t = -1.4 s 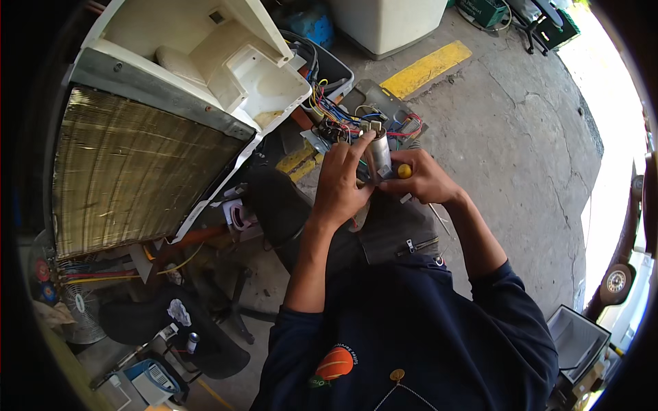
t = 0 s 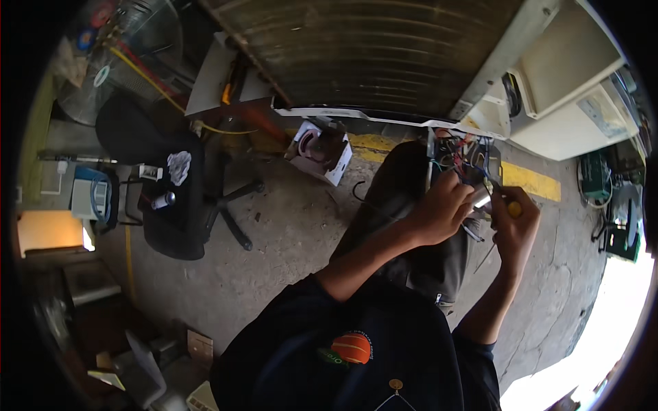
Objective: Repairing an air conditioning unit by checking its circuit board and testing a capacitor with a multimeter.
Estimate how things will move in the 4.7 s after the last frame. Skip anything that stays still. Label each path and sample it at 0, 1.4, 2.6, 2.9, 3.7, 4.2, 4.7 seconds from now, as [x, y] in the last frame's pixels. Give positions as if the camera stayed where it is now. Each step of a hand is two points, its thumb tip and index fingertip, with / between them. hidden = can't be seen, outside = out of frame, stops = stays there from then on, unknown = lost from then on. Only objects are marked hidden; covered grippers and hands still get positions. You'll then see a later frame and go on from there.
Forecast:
yellow and black screwdriver: [513, 210] [481, 234] [461, 203] [233, 149] [226, 75] stops
curved metal capacitor clamp: [474, 192] [168, 189] hidden hidden hidden hidden hidden
left hand: [471, 207]/[468, 191] [167, 187]/[169, 191] [388, 250]/[379, 257] [257, 220]/[273, 229] [180, 126]/[198, 114] [202, 72]/[207, 76] [223, 56]/[220, 56]
right hand: [496, 196]/[496, 194] [456, 220]/[457, 219] [476, 207]/[488, 165] [460, 207]/[463, 179] [509, 210]/[507, 196] [516, 212]/[513, 199] [517, 229]/[517, 218]

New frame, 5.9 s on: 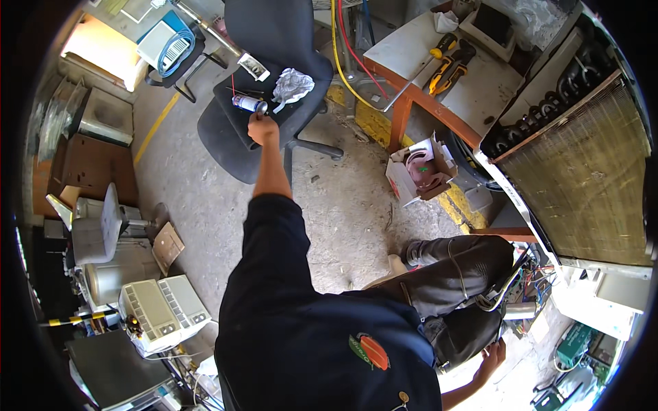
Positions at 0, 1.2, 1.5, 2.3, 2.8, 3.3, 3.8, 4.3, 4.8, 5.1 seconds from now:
silver cylindrical capacitor: [519, 310] [519, 310] [514, 304] [542, 318] [535, 333] stops
metal control box with circuit board and wires: [528, 293] [528, 295] [530, 299] [528, 301] [528, 316] [549, 329] stops
white power cord: [493, 298] [493, 298] [497, 294] [499, 303] [508, 314] [529, 316] stops
left hand: [260, 111]/[260, 113] [514, 263]/[496, 260] [509, 272]/[495, 268] [513, 271]/[497, 274] [525, 290]/[509, 286] [546, 328]/[538, 328] stops
right hand: [496, 342]/[498, 335] [534, 331]/[527, 330] [506, 298]/[496, 316] [536, 326]/[530, 318] [528, 339]/[536, 331] [526, 343]/[535, 329] [518, 340]/[529, 326] [532, 351]/[538, 332] stops

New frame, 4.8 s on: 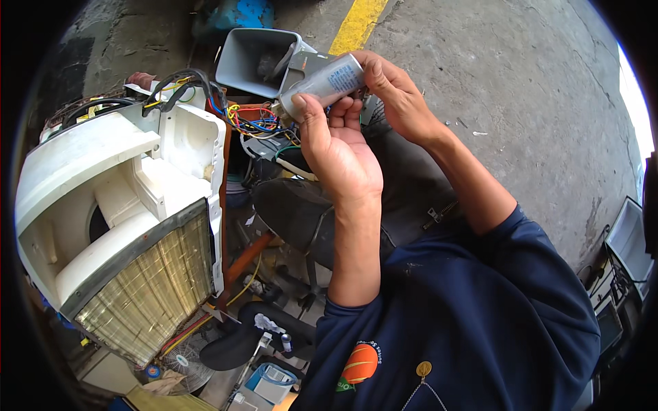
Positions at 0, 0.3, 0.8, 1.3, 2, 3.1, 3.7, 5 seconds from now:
silver cylindrical capacitor: [323, 87] [324, 87] [323, 87] [326, 85] [327, 84] [312, 156] [308, 149] [296, 128]
metal control box with circuit board and wires: [288, 115] [288, 115] [288, 115] [288, 115] [288, 115] [300, 127] [333, 63] [331, 103]
white power cord: [296, 170] [296, 170] [296, 170] [296, 170] [296, 170] [296, 170] [296, 170] [320, 187]
left hand: [294, 98]/[316, 85] [301, 101]/[320, 87] [300, 100]/[324, 85] [299, 90]/[327, 83] [300, 88]/[330, 84] [332, 149]/[304, 147] [330, 140]/[296, 132] [313, 153]/[357, 134]
right hand: [373, 62]/[335, 64] [372, 60]/[333, 58] [370, 58]/[337, 60] [371, 56]/[339, 66] [372, 56]/[343, 71] [364, 114]/[352, 102] [379, 22]/[377, 6] [415, 64]/[406, 67]

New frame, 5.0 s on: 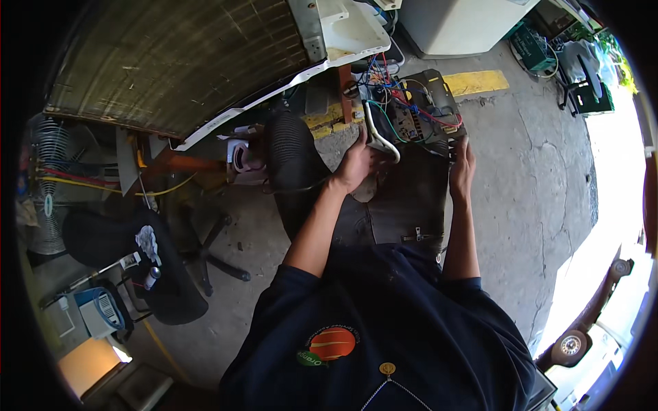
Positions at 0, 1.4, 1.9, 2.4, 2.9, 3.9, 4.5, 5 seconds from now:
metal control box with circuit board and wires: [413, 111] [372, 90] [372, 71] [369, 79] [369, 89] stops
white power cord: [380, 142] [386, 170] [376, 148] [394, 123] [414, 124] [398, 153] stops
white plastic stool: hidden hidden hidden hidden [352, 205] [377, 261] [368, 247] [367, 236]
left hand: [361, 127]/[392, 145] [372, 139]/[363, 123] [335, 175]/[329, 161] [289, 151]/[285, 150] [299, 128]/[294, 122] [405, 314]/[407, 313] [503, 378]/[506, 371] [421, 409]/[421, 401]
right hand: [464, 138]/[452, 137] [408, 132]/[408, 136] [387, 126]/[389, 125] [375, 138]/[378, 132] [374, 142]/[374, 142] [528, 207]/[524, 212] [402, 290]/[401, 282] [371, 322]/[375, 319]

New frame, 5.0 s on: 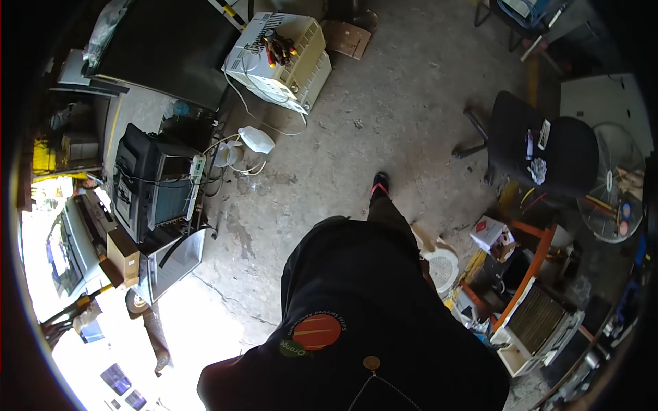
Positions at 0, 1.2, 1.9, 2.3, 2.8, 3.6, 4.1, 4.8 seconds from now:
long-nose pliers with black and yellow handles: hidden [278, 55] [373, 99] [426, 274] [447, 261] [451, 308] [453, 296] [457, 305]
left hand: [301, 230]/[305, 232] [251, 108]/[256, 112] [280, 115]/[280, 120] [351, 132]/[348, 136] [441, 163]/[435, 162] [468, 265]/[478, 247] [464, 259]/[483, 247] [468, 263]/[484, 254]
right hand: [414, 255]/[411, 255] [278, 67]/[282, 56] [359, 127]/[354, 120] [414, 253]/[424, 250] [442, 263]/[442, 260] [446, 313]/[444, 310] [445, 300]/[447, 300] [450, 304]/[449, 307]

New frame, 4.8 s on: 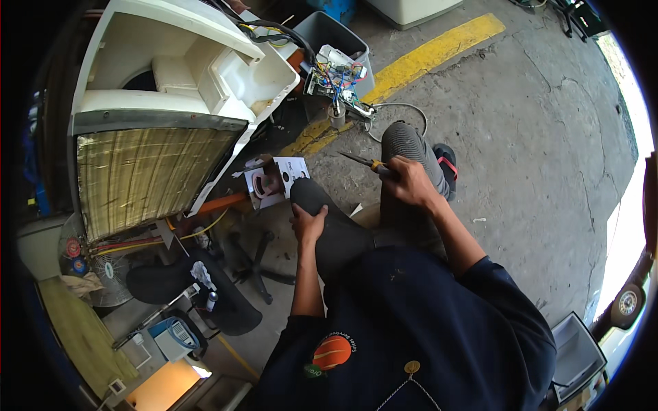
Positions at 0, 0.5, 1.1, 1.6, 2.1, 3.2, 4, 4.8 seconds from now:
silver cylindrical capacitor: [337, 116] [336, 113] [350, 122] [355, 116] [353, 114] [350, 117] stops
long-nose pliers with black and yellow handles: [374, 165] [456, 179] [415, 153] [405, 145] [399, 136] [396, 139] [398, 141] [392, 133]
left hand: [325, 206]/[293, 200] [354, 116]/[327, 106] [369, 129]/[363, 123] [372, 123]/[360, 112] [369, 118]/[365, 115] [379, 119]/[353, 118] [382, 121]/[353, 120] [377, 118]/[353, 119]
right hand: [388, 180]/[392, 171] [455, 197]/[461, 202] [412, 171]/[420, 168] [402, 163]/[411, 161] [400, 155]/[408, 146] [394, 157]/[409, 158] [396, 160]/[413, 162] [390, 152]/[408, 152]

